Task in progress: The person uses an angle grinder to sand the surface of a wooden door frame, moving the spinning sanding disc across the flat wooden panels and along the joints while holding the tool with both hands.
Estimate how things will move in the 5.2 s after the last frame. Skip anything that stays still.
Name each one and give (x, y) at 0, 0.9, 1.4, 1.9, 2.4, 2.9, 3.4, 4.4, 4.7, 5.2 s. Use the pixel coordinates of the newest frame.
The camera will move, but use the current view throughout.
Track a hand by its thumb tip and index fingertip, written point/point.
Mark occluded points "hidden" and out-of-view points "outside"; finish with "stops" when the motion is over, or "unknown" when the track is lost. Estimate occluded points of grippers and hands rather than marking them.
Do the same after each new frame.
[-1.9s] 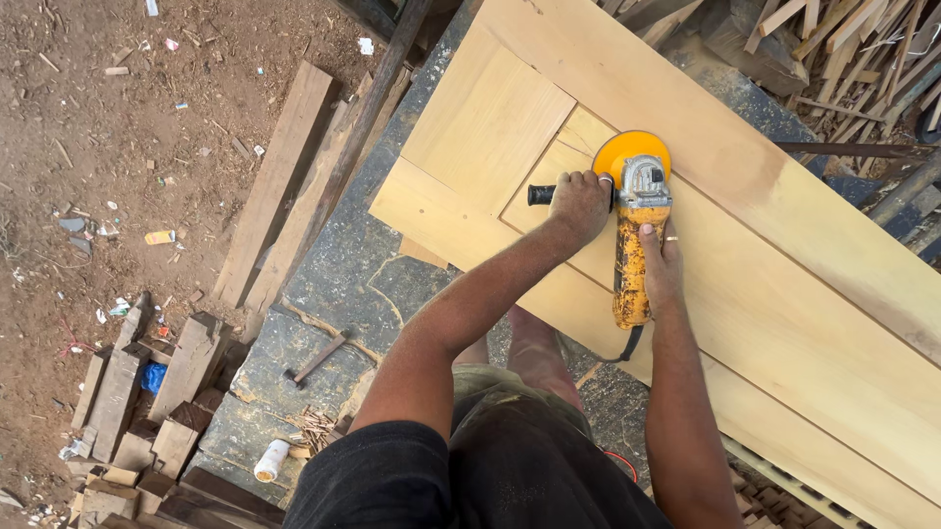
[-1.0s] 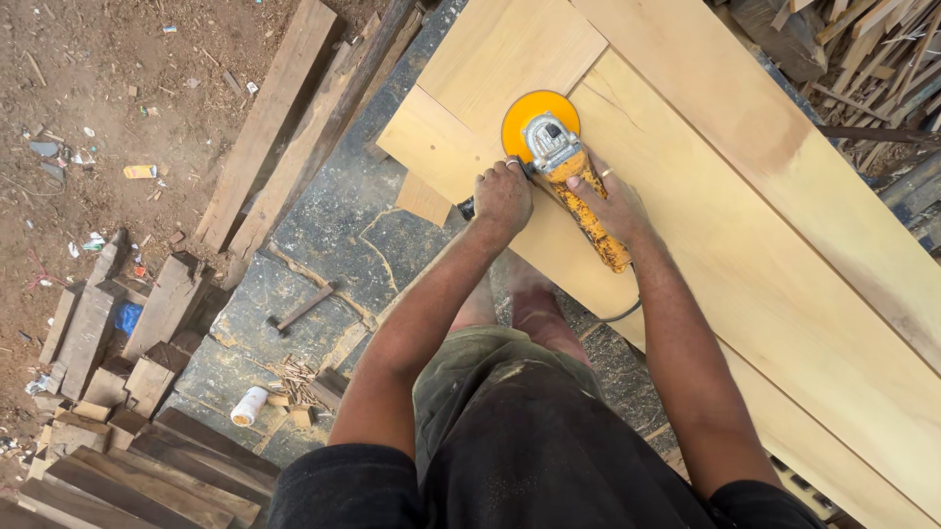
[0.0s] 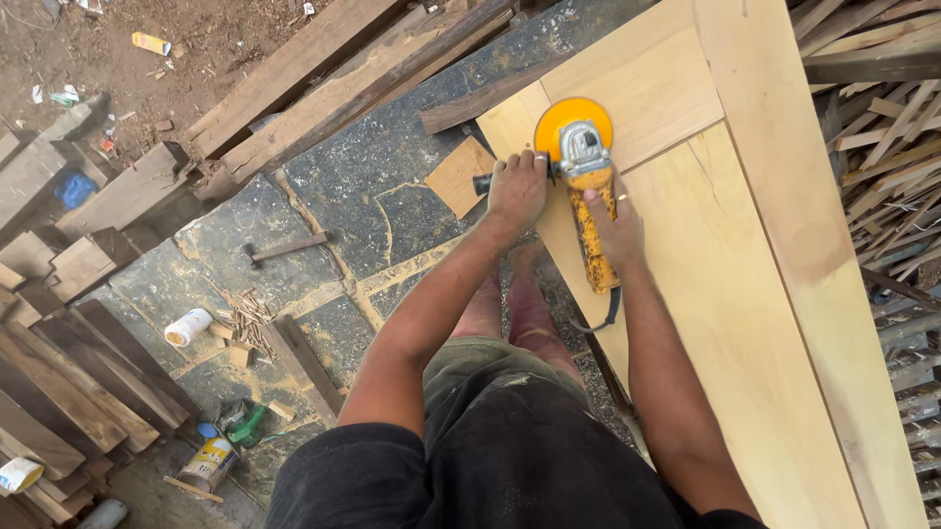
yellow angle grinder: (588, 179) (571, 260) (595, 350) (616, 435) (635, 432) (568, 232) (499, 155) (590, 205) (715, 149) (827, 247)
left hand: (541, 181)/(537, 165) (524, 260)/(516, 239) (552, 337)/(551, 319) (589, 402)/(594, 385) (621, 398)/(631, 382) (526, 216)/(524, 198) (455, 159)/(450, 139) (541, 198)/(537, 176) (656, 115)/(662, 90) (794, 187)/(811, 165)
right hand: (588, 192)/(606, 166) (572, 274)/(590, 241) (597, 371)/(613, 342) (616, 452)/(628, 431) (637, 451)/(647, 431) (567, 246)/(581, 222) (492, 163)/(514, 135) (598, 223)/(621, 194) (731, 165)/(747, 144) (865, 263)/(859, 242)

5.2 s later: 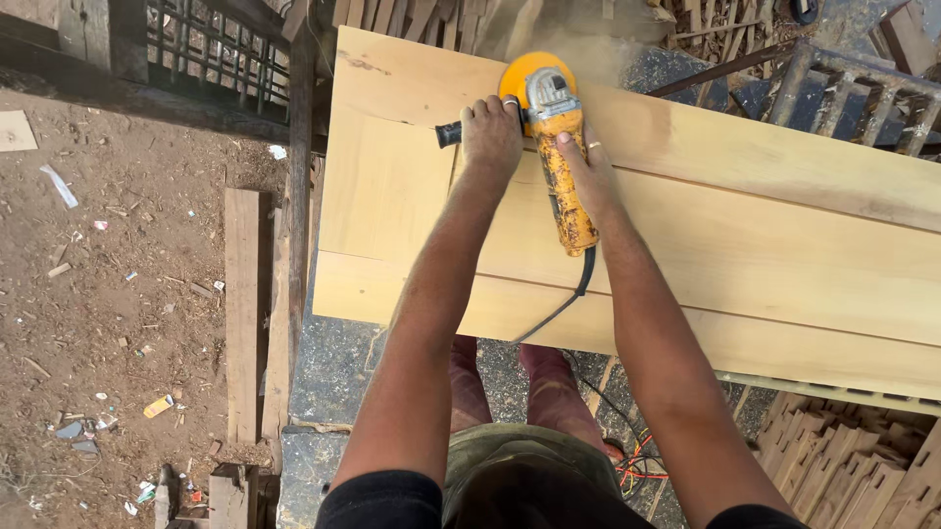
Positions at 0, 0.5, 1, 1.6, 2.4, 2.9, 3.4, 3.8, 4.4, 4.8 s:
yellow angle grinder: (560, 135) (616, 139) (754, 184) (747, 215) (548, 169) (473, 151) (449, 126) (581, 140) (719, 164) (819, 192)
left hand: (506, 124)/(501, 102) (562, 136)/(554, 116) (702, 168)/(698, 151) (709, 192)/(710, 173) (498, 161)/(490, 135) (420, 154)/(407, 128) (398, 127)/(386, 105) (530, 127)/(524, 109) (658, 147)/(655, 125) (754, 169)/(757, 145)
right hand: (561, 136)/(564, 116) (631, 140)/(630, 119) (780, 186)/(768, 174) (769, 221)/(758, 207) (556, 171)/(561, 148) (471, 152)/(488, 127) (452, 129)/(469, 104) (590, 137)/(591, 123) (746, 162)/(725, 161) (864, 190)/(847, 178)

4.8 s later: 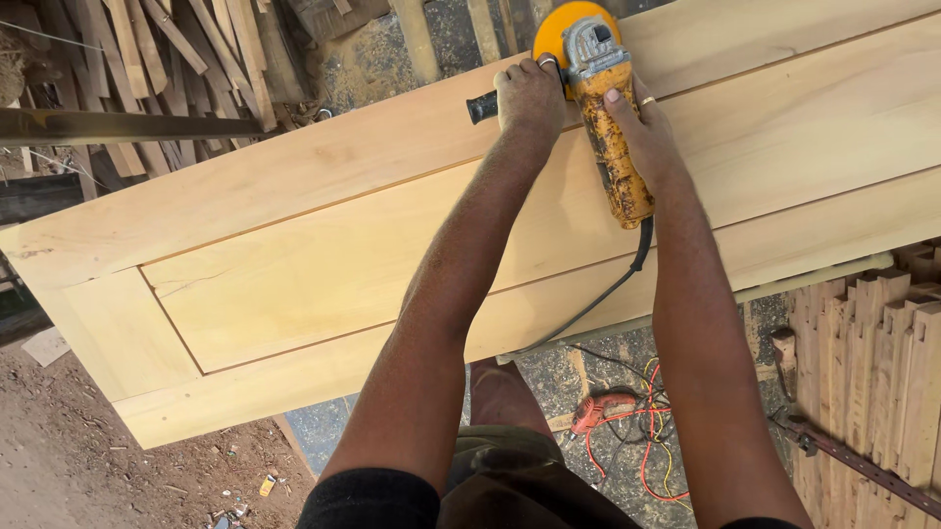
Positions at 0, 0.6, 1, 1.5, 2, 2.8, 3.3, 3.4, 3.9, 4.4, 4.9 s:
yellow angle grinder: (606, 97) (731, 112) (665, 141) (544, 178) (401, 213) (196, 338) (302, 348) (340, 341) (555, 314) (696, 306) (342, 240)
left hand: (546, 96)/(536, 68) (645, 89)/(666, 52) (590, 132)/(609, 98) (480, 182)/(488, 150) (354, 232)/(347, 201) (197, 360)/(179, 343) (292, 366)/(274, 348) (321, 354)/(303, 334) (519, 320)/(508, 302) (649, 301)/(635, 280) (313, 252)/(295, 237)
right hand: (609, 94)/(613, 73) (748, 105)/(737, 90) (676, 137)/(677, 116) (542, 181)/(549, 148) (390, 222)/(399, 184) (159, 368)/(166, 320) (284, 376)/(286, 332) (320, 364)/(322, 321) (555, 329)/(556, 298) (689, 318)/(712, 285) (328, 263)/(344, 210)

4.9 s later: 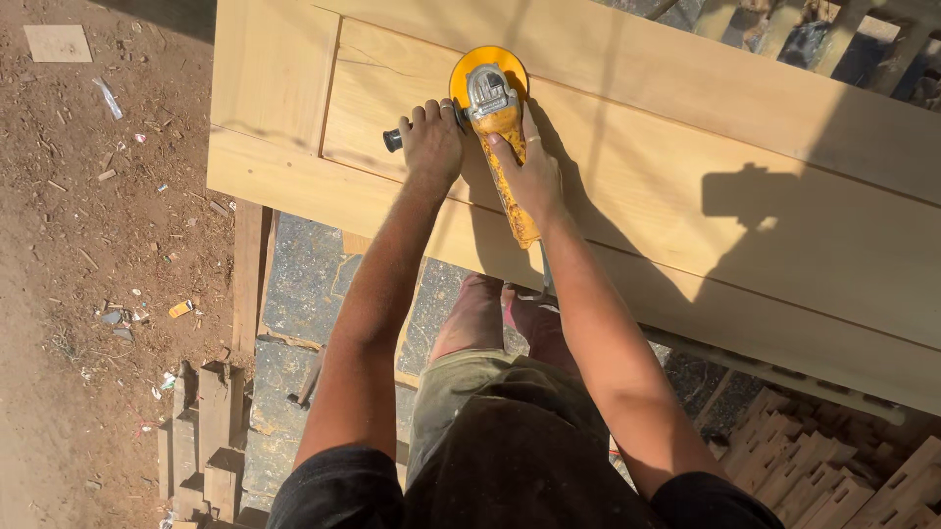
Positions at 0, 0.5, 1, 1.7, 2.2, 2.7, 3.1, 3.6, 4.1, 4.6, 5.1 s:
yellow angle grinder: (501, 132) (695, 210) (786, 324) (526, 211) (349, 170) (521, 189) (638, 218) (791, 327) (623, 258) (794, 307) outside
left hand: (456, 131)/(448, 108) (652, 188)/(648, 166) (779, 293)/(775, 280) (488, 198)/(485, 185) (326, 179)/(306, 161) (491, 194)/(475, 164) (592, 205)/(589, 182) (762, 296)/(770, 276) (574, 251)/(564, 227) (742, 281)/(734, 264) (922, 361)/(925, 341)
right hand: (499, 141)/(532, 104) (702, 222)/(723, 194) (807, 338)/(806, 317) (515, 222)/(542, 190) (332, 178)/(358, 136) (504, 196)/(533, 162) (636, 230)/(661, 198) (806, 341)/(815, 321) (641, 278)/(672, 240) (820, 332)/(816, 317) outside

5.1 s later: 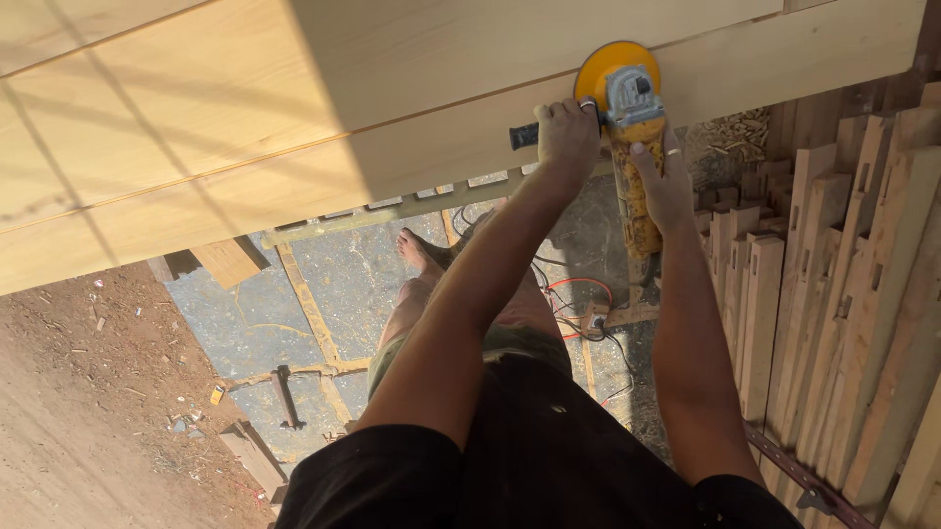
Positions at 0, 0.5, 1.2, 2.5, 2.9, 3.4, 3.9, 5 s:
yellow angle grinder: (637, 135) (607, 183) (405, 199) outside (241, 7) (167, 55) (353, 11) (606, 0)
left hand: (585, 127)/(580, 103) (564, 169)/(561, 148) (384, 217)/(367, 215) outside (232, 37)/(222, 27) (164, 87)/(148, 76) (326, 37)/(310, 21) (557, 30)/(546, 17)
right hand: (638, 144)/(657, 114) (607, 195)/(630, 164) (401, 224)/(416, 164) outside (195, 7)/outside (127, 59)/(130, 7) (323, 6)/outside outside

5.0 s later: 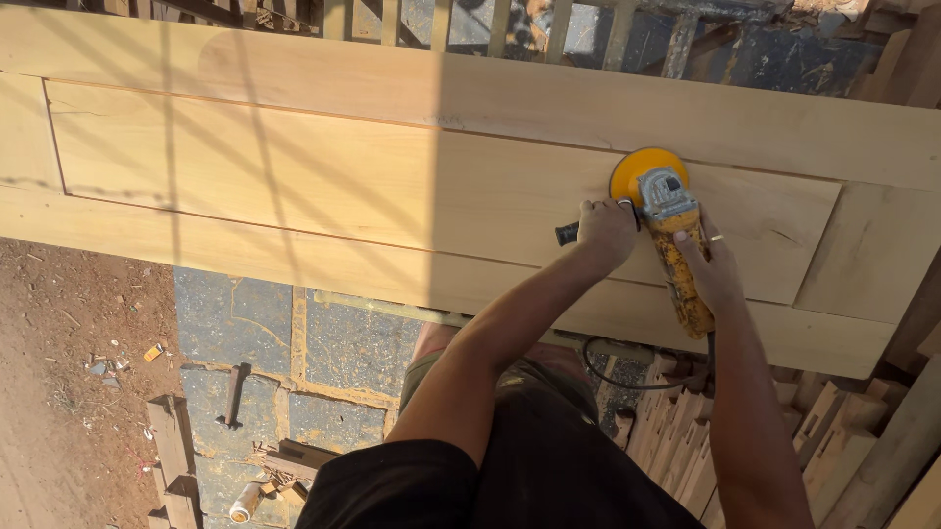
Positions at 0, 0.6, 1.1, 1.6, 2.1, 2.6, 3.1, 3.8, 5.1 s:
yellow angle grinder: (673, 228) (467, 134) (438, 113) (646, 131) (772, 131) (827, 180) (791, 210) (685, 125) (771, 109)
left hand: (624, 223)/(618, 207) (430, 134)/(425, 123) (394, 123)/(384, 105) (589, 126)/(580, 111) (703, 127)/(696, 102) (767, 165)/(765, 142) (738, 190)/(737, 167) (621, 130)/(609, 111) (708, 103)/(726, 67)
right hand: (679, 231)/(698, 203) (457, 136)/(473, 111) (422, 113)/(448, 81) (654, 126)/(663, 104) (790, 126)/(800, 113) (856, 178)/(849, 162) (813, 210)/(809, 196) (709, 129)/(730, 99) (786, 105)/(787, 87)

